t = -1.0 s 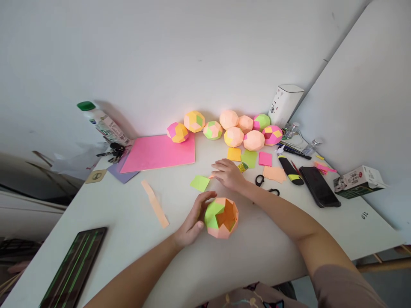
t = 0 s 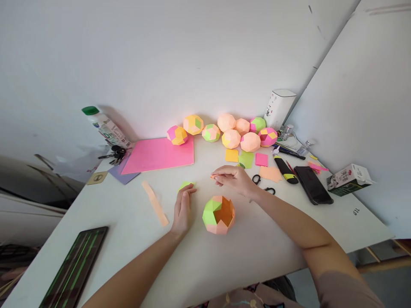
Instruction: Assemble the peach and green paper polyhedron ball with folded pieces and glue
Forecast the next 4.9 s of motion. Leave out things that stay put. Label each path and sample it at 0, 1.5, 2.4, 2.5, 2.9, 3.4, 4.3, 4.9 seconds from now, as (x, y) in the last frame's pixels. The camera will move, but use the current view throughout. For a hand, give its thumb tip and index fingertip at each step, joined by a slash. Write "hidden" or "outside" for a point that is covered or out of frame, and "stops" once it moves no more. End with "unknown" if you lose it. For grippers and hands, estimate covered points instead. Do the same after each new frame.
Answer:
folded peach paper piece: (214, 177) (203, 208) (205, 210) (201, 207) (191, 193) (207, 176) (200, 171) (199, 173)
small glue bottle: (237, 167) (237, 167) (239, 168) (239, 169) (236, 166) (249, 153) (245, 160) (245, 160)
left hand: (186, 192)/(197, 191) (202, 207)/(206, 212) (202, 213)/(211, 211) (198, 210)/(207, 209) (190, 190)/(195, 197) (209, 173)/(210, 179) (199, 167)/(201, 174) (199, 168)/(201, 174)
right hand: (215, 178)/(210, 177) (227, 212)/(212, 204) (244, 173)/(236, 166) (243, 175)/(235, 166) (241, 173)/(235, 162) (242, 161)/(245, 152) (222, 175)/(223, 178) (215, 176)/(211, 179)

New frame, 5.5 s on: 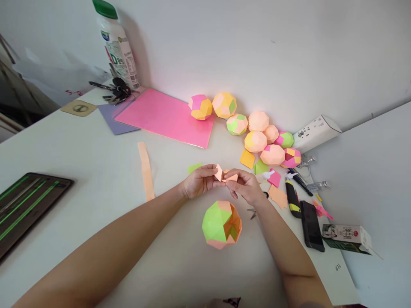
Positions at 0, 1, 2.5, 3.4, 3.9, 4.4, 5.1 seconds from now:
folded peach paper piece: (218, 173) (212, 164) (216, 167) (228, 249) (224, 254) (207, 222) (201, 210)
folded peach paper piece: (231, 178) (229, 182) (258, 200) (278, 230) (270, 232) (261, 226) (256, 226)
left hand: (222, 168)/(219, 176) (213, 161)/(209, 167) (218, 164)/(215, 171) (227, 250)/(230, 255) (222, 248)/(225, 256) (211, 218)/(205, 224) (213, 210)/(210, 190)
right hand: (227, 182)/(224, 180) (227, 183)/(224, 185) (264, 199)/(262, 203) (283, 233)/(283, 230) (274, 234)/(275, 232) (264, 228)/(264, 225) (260, 229)/(256, 227)

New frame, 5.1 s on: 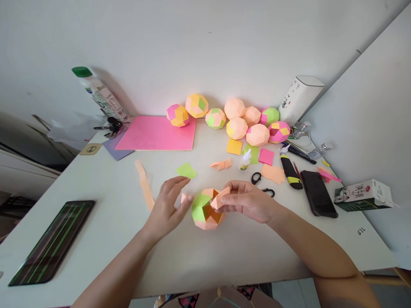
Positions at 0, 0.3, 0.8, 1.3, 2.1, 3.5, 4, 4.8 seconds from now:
open peach and green paper ball: (208, 210) (207, 211) (212, 227) (208, 231) (208, 230) (211, 217) (212, 212) (212, 211)
folded peach paper piece: (220, 198) (219, 198) (218, 210) (213, 218) (216, 228) (220, 205) stops
left hand: (192, 195)/(192, 180) (213, 234)/(210, 189) (210, 250)/(215, 198) (208, 254)/(217, 204) (210, 258)/(215, 202) (215, 243)/(211, 192) (216, 233)/(211, 191) (214, 242)/(210, 189)
right hand: (221, 199)/(224, 199) (220, 198)/(222, 197) (219, 213)/(218, 213) (217, 219)/(213, 222) (217, 233)/(213, 235) (223, 199)/(226, 199) (222, 203)/(223, 196) (222, 201)/(221, 198)

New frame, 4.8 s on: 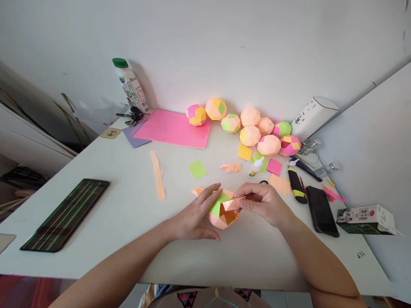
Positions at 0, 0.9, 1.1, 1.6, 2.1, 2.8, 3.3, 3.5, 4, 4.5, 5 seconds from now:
open peach and green paper ball: (223, 210) (219, 200) (219, 200) (219, 200) (219, 200) (224, 209) stops
folded peach paper piece: (232, 204) (214, 215) (214, 216) (215, 215) (213, 213) (230, 208) (226, 211) stops
left hand: (220, 241)/(223, 189) (210, 221)/(211, 223) (210, 222)/(214, 224) (210, 221)/(214, 223) (211, 219)/(214, 223) (225, 239)/(224, 190) (225, 231)/(222, 188) (225, 231)/(222, 187) (224, 228)/(222, 188) (224, 226)/(222, 188) (222, 222)/(222, 187)
right hand: (237, 202)/(236, 199) (222, 217)/(224, 213) (222, 219)/(223, 216) (220, 222)/(219, 211) (221, 217)/(220, 217) (235, 207)/(235, 209) (232, 210)/(231, 211) stops

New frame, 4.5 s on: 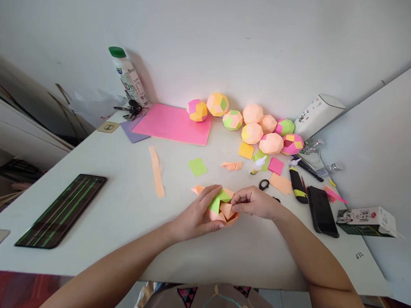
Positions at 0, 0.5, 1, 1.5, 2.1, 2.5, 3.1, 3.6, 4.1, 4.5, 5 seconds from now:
folded peach paper piece: (198, 189) (198, 189) (198, 189) (198, 189) (198, 189) (198, 189) (198, 189) (198, 189) (201, 192) (202, 192) (207, 189)
left hand: (224, 225)/(223, 186) (222, 222)/(223, 186) (222, 222)/(223, 186) (222, 221)/(223, 186) (222, 222)/(222, 185) (222, 220)/(222, 185) (223, 224)/(222, 186) (218, 227)/(221, 184) (196, 185)/(199, 181) (194, 191)/(202, 189) (196, 190)/(203, 189)
right hand: (231, 209)/(231, 210) (230, 208)/(229, 210) (228, 203)/(230, 210) (228, 204)/(232, 211) (226, 209)/(228, 212) (226, 212)/(230, 217) (222, 218)/(227, 223) (224, 217)/(235, 221) (228, 216)/(227, 209) (236, 211)/(234, 212) (242, 197)/(240, 202)

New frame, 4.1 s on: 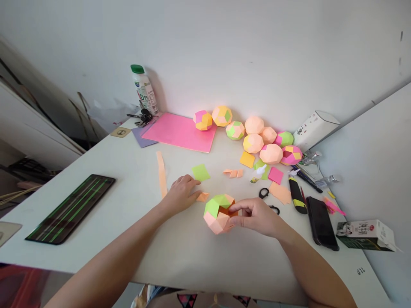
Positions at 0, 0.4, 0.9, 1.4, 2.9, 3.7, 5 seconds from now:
open peach and green paper ball: (220, 214) (220, 214) (205, 235) stops
folded peach paper piece: (202, 197) (204, 197) (208, 195) (206, 186) (245, 183) (219, 189) (283, 193)
left hand: (198, 190)/(200, 186) (196, 196)/(203, 195) (198, 195)/(205, 195) (203, 191)/(203, 196) (191, 190)/(192, 193) (196, 193)/(198, 194) (197, 192)/(198, 194)
right hand: (228, 220)/(227, 215) (236, 216)/(234, 217) (242, 203)/(239, 208) (240, 217)/(223, 217) (246, 188)/(250, 193) (224, 190)/(222, 195) (281, 194)/(278, 195)

